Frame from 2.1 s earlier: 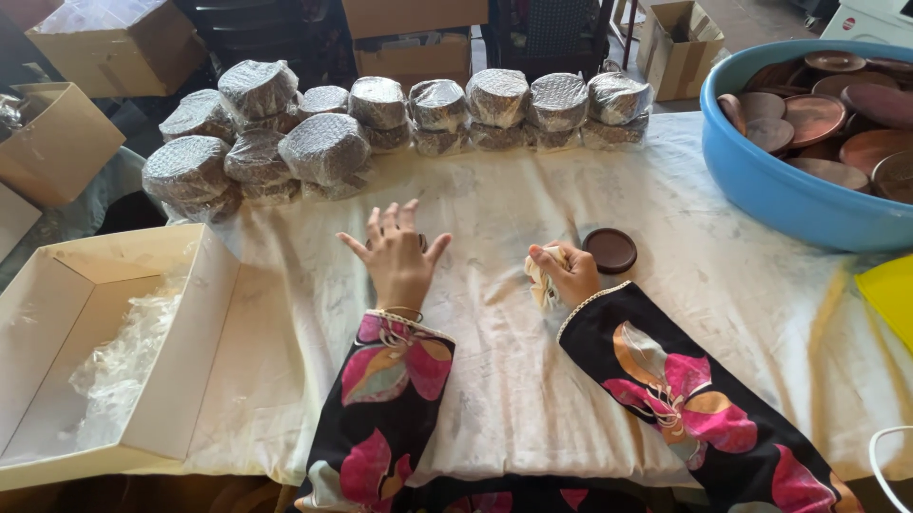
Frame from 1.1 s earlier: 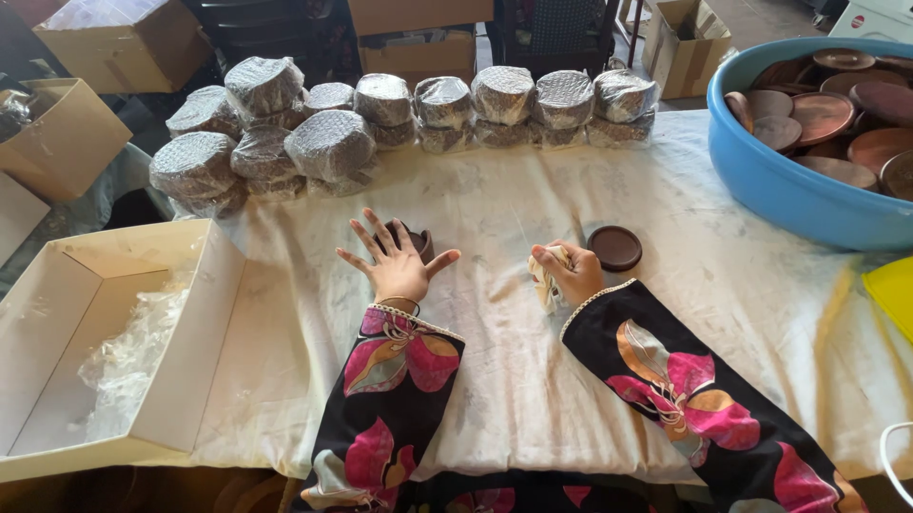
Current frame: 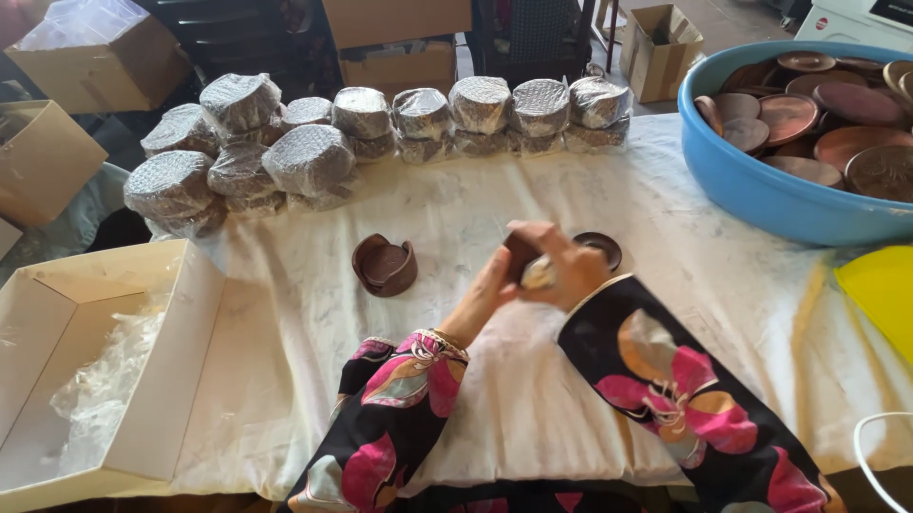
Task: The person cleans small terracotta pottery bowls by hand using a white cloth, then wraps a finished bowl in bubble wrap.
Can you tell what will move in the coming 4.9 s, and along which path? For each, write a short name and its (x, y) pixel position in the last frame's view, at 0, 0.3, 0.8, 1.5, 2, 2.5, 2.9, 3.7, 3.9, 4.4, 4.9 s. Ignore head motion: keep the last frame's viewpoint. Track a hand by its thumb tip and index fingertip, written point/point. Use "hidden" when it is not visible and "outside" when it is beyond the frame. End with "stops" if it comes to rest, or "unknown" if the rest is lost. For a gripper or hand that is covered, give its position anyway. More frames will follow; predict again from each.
white cloth: (538, 272) (521, 248) (495, 265) (512, 256) (521, 253) (508, 270) (513, 270) (527, 279) (506, 293) (502, 301) (497, 299)
small brown terracotta dish: (519, 256) (496, 273) (493, 251) (505, 283) (504, 278) (505, 285) (510, 287) (509, 280) (510, 272) (508, 271) (501, 269)
left hand: (512, 261)/(521, 234) (462, 247)/(509, 240) (460, 238)/(515, 217) (476, 248)/(517, 231) (474, 247)/(517, 231) (481, 249)/(525, 234) (482, 248)/(524, 234) (479, 248)/(526, 236) (478, 250)/(532, 241) (479, 248)/(530, 238) (473, 246)/(521, 234)
right hand: (509, 289)/(518, 222) (505, 278)/(520, 241) (505, 283)/(487, 263) (518, 278)/(499, 258) (519, 278)/(502, 261) (519, 287)/(501, 268) (521, 284)/(508, 266) (522, 286)/(514, 269) (508, 298)/(501, 283) (508, 303)/(494, 287) (512, 300)/(494, 287)

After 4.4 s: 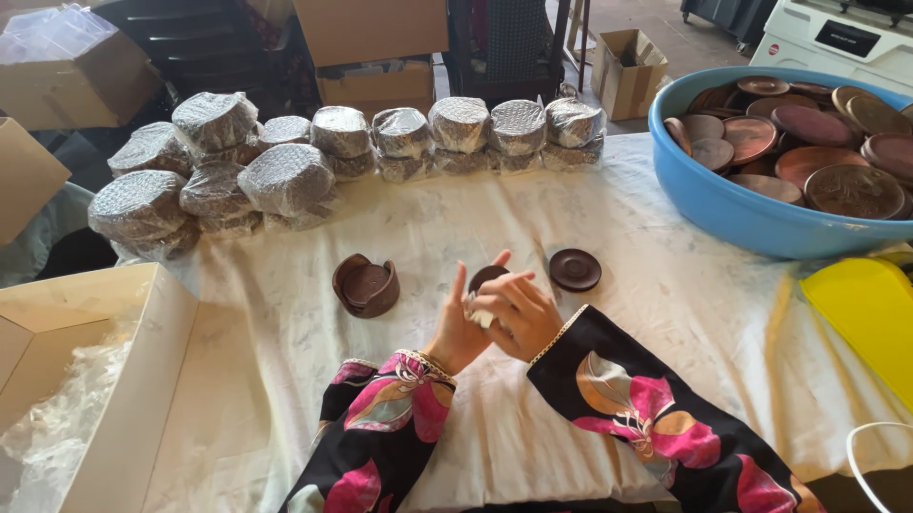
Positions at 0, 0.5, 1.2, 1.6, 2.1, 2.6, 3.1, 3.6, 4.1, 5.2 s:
white cloth: (484, 315) (479, 313) (473, 288) (508, 272) (533, 272) (489, 278) (502, 278) (500, 282) (534, 269) (537, 260)
small brown terracotta dish: (489, 285) (482, 283) (485, 273) (486, 268) (489, 283) (483, 276) (494, 282) (488, 273) (492, 289) (501, 269)
left hand: (460, 263)/(510, 253) (455, 261)/(501, 249) (430, 257)/(495, 246) (449, 259)/(484, 247) (486, 276)/(493, 266) (440, 259)/(499, 255) (449, 265)/(492, 261) (445, 264)/(496, 254) (479, 272)/(488, 259) (475, 274)/(484, 255)
right hand: (490, 317)/(476, 300) (494, 313)/(476, 301) (470, 327)/(464, 271) (501, 278)/(500, 258) (509, 267)/(523, 261) (476, 308)/(480, 250) (507, 287)/(494, 261) (498, 289)/(492, 251) (506, 268)/(513, 257) (514, 262)/(517, 250)

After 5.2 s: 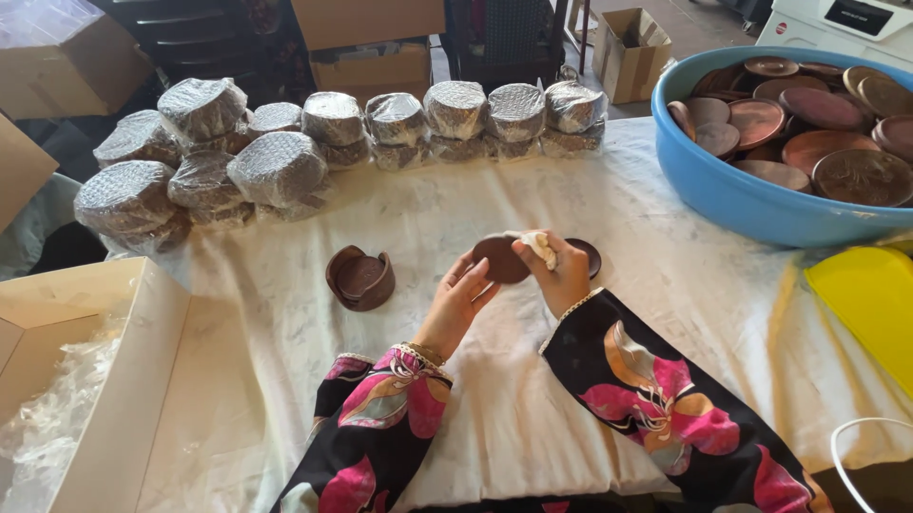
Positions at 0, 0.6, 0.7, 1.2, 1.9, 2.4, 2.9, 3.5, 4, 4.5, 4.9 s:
white cloth: (539, 248) (481, 270) (490, 272) (548, 253) (496, 280) (539, 256) (527, 260) (532, 276) (579, 233) (571, 256) (526, 246)
small brown terracotta dish: (502, 258) (476, 274) (480, 275) (514, 260) (483, 273) (493, 277) (498, 267) (490, 264) (370, 265) (356, 271) (356, 271)
small brown terracotta dish: (583, 256) (583, 256) (583, 256) (583, 256) (583, 256) (583, 256) (583, 256) (583, 256) (583, 256) (559, 261) (481, 274)
left hand: (475, 263)/(484, 244) (428, 246)/(492, 236) (434, 249)/(497, 238) (479, 259)/(490, 241) (451, 253)/(501, 245) (486, 268)/(492, 248) (511, 296)/(518, 258) (513, 296)/(485, 241) (395, 277)/(352, 250) (457, 252)/(430, 226) (452, 248)/(498, 242)
right hand: (515, 251)/(518, 238) (467, 311)/(470, 249) (472, 303)/(480, 239) (527, 249)/(528, 234) (487, 293)/(484, 248) (510, 253)/(519, 256) (522, 247)/(505, 254) (520, 252)/(522, 270) (562, 236)/(575, 217) (547, 280)/(573, 241) (499, 257)/(514, 219)

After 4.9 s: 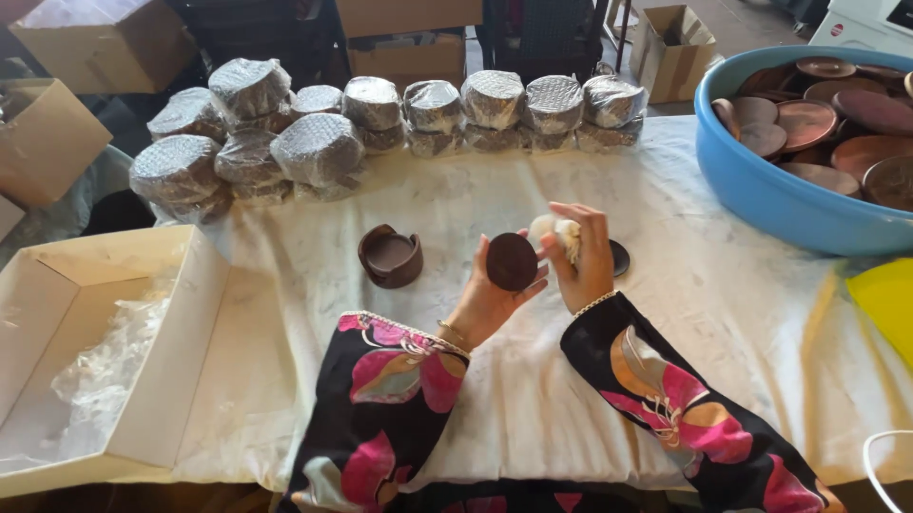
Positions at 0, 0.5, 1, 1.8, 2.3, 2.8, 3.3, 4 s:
white cloth: (556, 237) (507, 247) (529, 257) (504, 255) (519, 247) (573, 230) (565, 239) (535, 240)
small brown terracotta dish: (511, 262) (495, 255) (507, 246) (521, 238) (533, 237) (545, 236) (519, 262) (516, 261)
left hand: (481, 236)/(527, 233) (479, 241)/(520, 229) (476, 236)/(525, 235) (457, 232)/(518, 235) (454, 233)/(524, 233) (513, 253)/(519, 235) (514, 248)/(532, 234) (470, 234)/(534, 227)
right hand: (529, 247)/(546, 210) (489, 293)/(493, 230) (526, 265)/(529, 238) (489, 299)/(484, 249) (504, 293)/(505, 230) (554, 229)/(570, 224) (559, 233)/(559, 241) (520, 264)/(522, 219)

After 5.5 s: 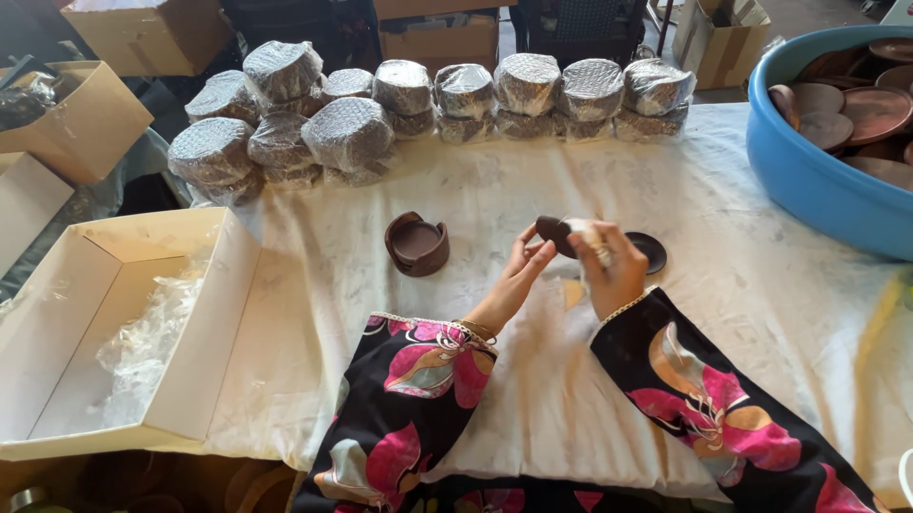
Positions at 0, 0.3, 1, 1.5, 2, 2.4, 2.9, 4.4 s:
white cloth: (589, 245) (597, 243) (564, 256) (601, 241) (608, 244) (573, 240) (585, 252) (592, 260)
small brown terracotta dish: (558, 237) (554, 253) (545, 254) (569, 247) (569, 264) (546, 255) (571, 248) (562, 245)
left hand: (539, 243)/(541, 224) (538, 245)/(551, 239) (516, 229)/(557, 229) (540, 245)/(530, 216) (556, 255)/(562, 251) (531, 241)/(555, 242) (538, 242)/(563, 246) (579, 286)/(577, 237)
right hand: (570, 239)/(577, 230) (577, 233)/(588, 240) (541, 276)/(545, 220) (584, 232)/(587, 210) (583, 235)/(592, 241) (547, 263)/(561, 225) (589, 257)/(577, 223) (579, 240)/(566, 246)

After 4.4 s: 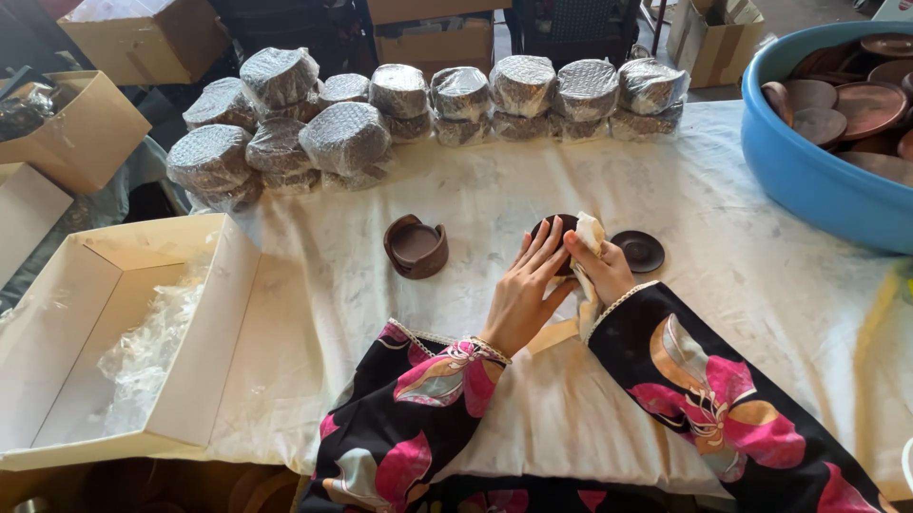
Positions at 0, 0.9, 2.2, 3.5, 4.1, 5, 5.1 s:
white cloth: (588, 256) (575, 290) (569, 288) (613, 250) (550, 265) (575, 270) (573, 270)
small brown terracotta dish: (558, 242) (498, 217) (415, 234) stops
small brown terracotta dish: (638, 252) (638, 252) (638, 252) (615, 243) (535, 252) (519, 235) (500, 218)
left hand: (575, 282)/(571, 234) (524, 238)/(474, 183) (402, 229)/(395, 200) (427, 212)/(420, 197) (516, 243)/(515, 240) (538, 272)/(507, 192) (527, 249)/(479, 177)
right hand: (574, 237)/(562, 243) (583, 225)/(577, 265) (570, 230)/(567, 260) (591, 260)/(638, 237) (532, 278)/(550, 218) (561, 238)/(553, 245) (561, 237)/(553, 247)

